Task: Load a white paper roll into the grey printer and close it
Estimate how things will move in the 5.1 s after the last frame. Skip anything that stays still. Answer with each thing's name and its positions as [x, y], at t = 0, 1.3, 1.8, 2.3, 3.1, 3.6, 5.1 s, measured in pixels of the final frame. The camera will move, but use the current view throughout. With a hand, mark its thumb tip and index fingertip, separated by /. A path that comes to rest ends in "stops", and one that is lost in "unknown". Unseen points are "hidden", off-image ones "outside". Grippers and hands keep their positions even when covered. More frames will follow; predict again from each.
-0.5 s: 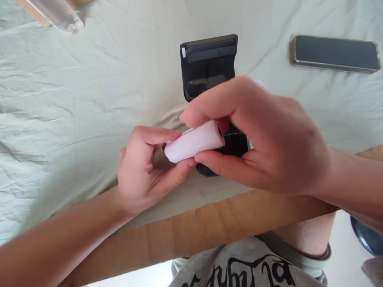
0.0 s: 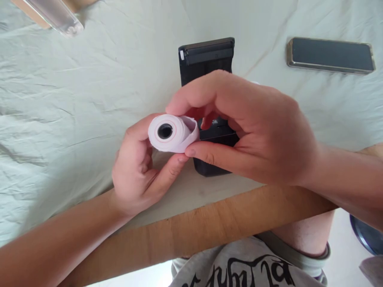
long white paper roll with narrow core: [172, 134] [170, 140] [184, 159] [202, 118] [207, 118] [221, 94] [207, 129]
left hand: [190, 156]/[182, 123] [182, 163]/[180, 128] [204, 195]/[158, 166] [182, 157]/[179, 128] [187, 152]/[196, 129] [185, 151]/[195, 129] [193, 169]/[205, 123]
right hand: [188, 132]/[159, 122] [174, 134]/[153, 138] [179, 152]/[170, 151] [203, 113]/[199, 118] [217, 113]/[208, 120] [226, 91]/[194, 78] [208, 117]/[212, 139]

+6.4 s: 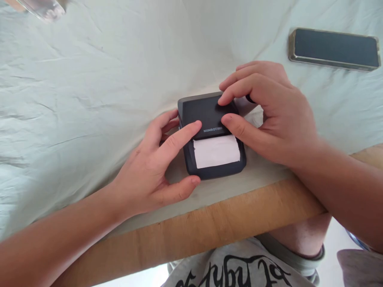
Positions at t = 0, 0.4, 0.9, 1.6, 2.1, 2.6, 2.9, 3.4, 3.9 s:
long white paper roll with narrow core: [216, 151] [216, 151] [216, 151] [216, 151] [216, 151] [216, 151] [216, 151] [210, 122] [213, 121]
left hand: [194, 175]/[205, 124] [193, 175]/[197, 118] [204, 183]/[189, 118] [204, 176]/[199, 120] [203, 171]/[189, 121] [197, 174]/[189, 119] [202, 176]/[192, 123] [200, 177]/[191, 123] [203, 178]/[190, 121]
right hand: [223, 112]/[212, 108] [224, 114]/[209, 101] [225, 117]/[208, 99] [226, 114]/[207, 89] [223, 116]/[206, 83] [216, 127]/[209, 93] [211, 117]/[212, 105] [219, 83]/[212, 90] [226, 106]/[219, 101]

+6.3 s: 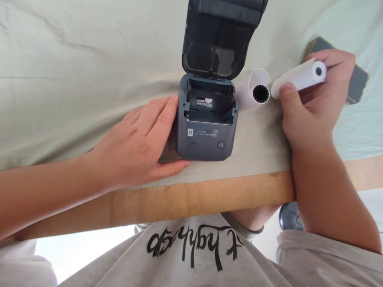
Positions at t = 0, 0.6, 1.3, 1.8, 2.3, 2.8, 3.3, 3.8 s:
long white paper roll with narrow core: [299, 78] [287, 82] [289, 80] stops
short white paper roll with wide black core: [256, 89] [256, 89] [256, 89] [256, 89] [252, 111] [249, 114] [275, 100] [265, 102]
left hand: [187, 164]/[185, 96] [186, 161]/[186, 102] [183, 154]/[184, 89] [180, 151]/[186, 87] [178, 154]/[188, 84] [182, 155]/[185, 86] [180, 156]/[187, 90] [182, 157]/[187, 93]
right hand: [274, 93]/[299, 64] [260, 101]/[289, 69] [278, 110]/[312, 78] [239, 130]/[268, 81] [235, 131]/[243, 102] [241, 127]/[237, 107] [279, 104]/[262, 78] [246, 120]/[263, 80]

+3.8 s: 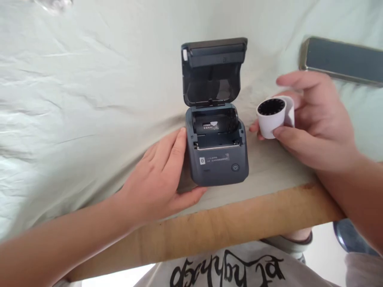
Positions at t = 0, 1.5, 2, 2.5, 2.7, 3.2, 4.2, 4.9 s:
short white paper roll with wide black core: [274, 117] [222, 162] [222, 164] [222, 164] [222, 164] [222, 164] [222, 164] [275, 75]
left hand: [201, 182]/[195, 124] [188, 178]/[210, 163] [194, 178]/[207, 146] [202, 182]/[196, 124] [198, 177]/[196, 127] [203, 183]/[197, 121] [201, 181]/[192, 131] [201, 182]/[190, 136]

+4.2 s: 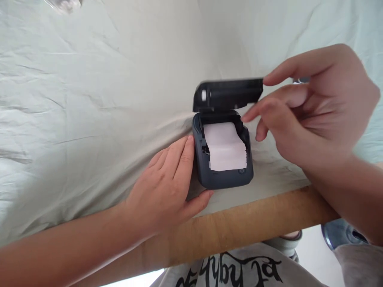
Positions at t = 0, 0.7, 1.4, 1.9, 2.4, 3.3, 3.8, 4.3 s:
grey portable label printer: [223, 147] [223, 146] [222, 146] [223, 145] [223, 146] [223, 147] [223, 146] [223, 156]
long white paper roll with narrow core: [299, 94] [299, 94] [299, 94] [299, 94] [299, 94] [286, 99] [283, 94] [234, 141]
short white paper roll with wide black core: [224, 143] [281, 89] [267, 116] [253, 114] [252, 104] stops
right hand: [244, 107]/[244, 101] [267, 79]/[246, 74] [242, 123]/[249, 111] [245, 124]/[237, 110] [289, 97]/[278, 75] [274, 110]/[280, 78] [258, 104]/[265, 89] [238, 133]/[239, 151]

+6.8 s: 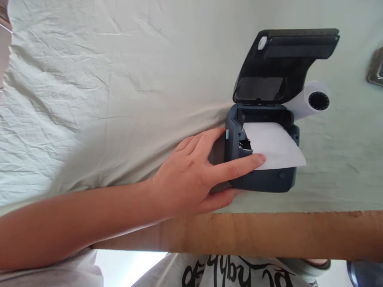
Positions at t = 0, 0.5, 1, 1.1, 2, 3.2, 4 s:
grey portable label printer: [262, 143] [254, 144] [262, 141] [258, 145] [257, 146] hidden [256, 147]
long white paper roll with narrow core: [269, 143] [263, 146] [266, 152] [264, 164] [268, 162] [268, 162] [258, 137]
left hand: [229, 180]/[260, 157] [221, 176]/[248, 164] [222, 175]/[247, 166] [224, 177]/[248, 165] [233, 178]/[246, 121] [217, 177]/[200, 204] [217, 183]/[197, 206]

